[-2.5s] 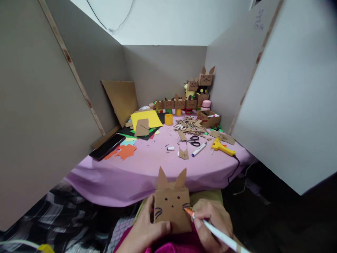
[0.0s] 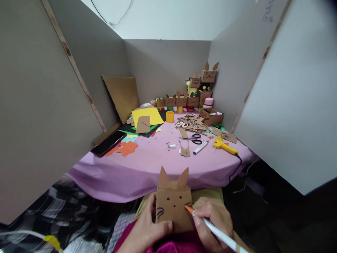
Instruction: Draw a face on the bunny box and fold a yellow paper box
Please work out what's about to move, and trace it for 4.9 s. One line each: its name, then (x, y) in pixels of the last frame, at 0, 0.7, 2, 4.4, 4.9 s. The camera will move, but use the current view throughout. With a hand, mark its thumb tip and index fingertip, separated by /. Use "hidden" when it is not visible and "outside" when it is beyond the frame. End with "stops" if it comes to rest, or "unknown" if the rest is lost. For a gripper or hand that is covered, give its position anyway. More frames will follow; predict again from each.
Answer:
cardboard bunny box: (174, 206) (174, 206) (168, 195) (152, 150) (152, 150)
thin white marker with orange tip: (215, 230) (216, 230) (212, 217) hidden hidden
left hand: (171, 224)/(167, 196) (171, 225)/(167, 196) (166, 210)/(163, 187) (193, 154)/(192, 148) (201, 151)/(198, 145)
right hand: (200, 215)/(196, 224) (201, 217)/(197, 224) (202, 207)/(198, 207) unknown

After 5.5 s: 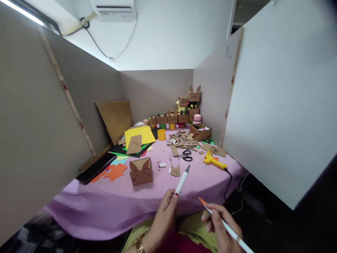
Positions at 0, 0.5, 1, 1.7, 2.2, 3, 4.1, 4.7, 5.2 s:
thin white marker with orange tip: (226, 226) (211, 225) (213, 223) (216, 220) (210, 209) (205, 214) (207, 213) (209, 199) (215, 194)
thick white marker with blue end: (182, 183) (188, 172) (189, 166) (190, 167) (188, 166) (190, 174) (190, 174) (187, 166) (203, 178)
left hand: (177, 194)/(181, 197) (188, 181)/(186, 176) (189, 176)/(187, 170) (187, 174)/(185, 169) (187, 174)/(184, 169) (188, 178)/(185, 172) (189, 180)/(187, 174) (188, 176)/(186, 172) (199, 190)/(202, 187)
right hand: (212, 211)/(205, 209) (202, 217)/(198, 214) unknown

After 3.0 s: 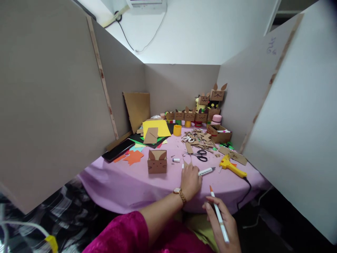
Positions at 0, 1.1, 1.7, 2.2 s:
thin white marker with orange tip: (219, 214) (220, 213) (224, 201) (232, 197)
thick white marker with blue end: (205, 171) (206, 172) (204, 164) (222, 179)
left hand: (202, 176)/(199, 169) (203, 178)/(201, 171) (203, 174)/(201, 169) (215, 189)/(218, 187)
right hand: (206, 205)/(206, 200) (211, 203)/(207, 198) (214, 193)/(213, 190) (219, 187)/(222, 185)

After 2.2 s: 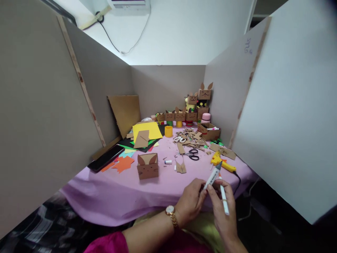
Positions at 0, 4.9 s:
thin white marker with orange tip: (223, 195) (217, 222)
thick white marker with blue end: (212, 177) (200, 218)
left hand: (206, 189)/(209, 186) (195, 234)/(199, 228)
right hand: (210, 186)/(213, 183) (196, 212)/(194, 232)

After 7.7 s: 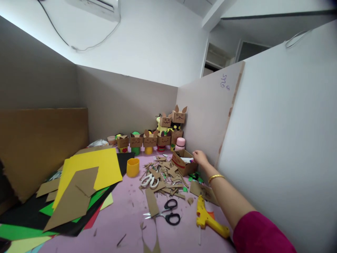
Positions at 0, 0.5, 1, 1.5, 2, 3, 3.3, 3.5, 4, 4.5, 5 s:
right hand: (188, 156)/(189, 155) (189, 157)/(190, 155) outside outside outside outside unknown

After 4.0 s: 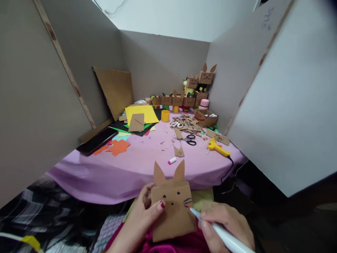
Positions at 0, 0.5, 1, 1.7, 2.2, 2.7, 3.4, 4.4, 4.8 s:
cardboard bunny box: (173, 207) (174, 213) stops
thick white marker with pink end: (224, 234) (218, 232) (218, 232) (217, 231) stops
left hand: (164, 199)/(161, 185) (164, 207)/(162, 183) (165, 208)/(160, 182) (166, 205)/(160, 183) (165, 200)/(160, 182) (164, 202)/(159, 183) stops

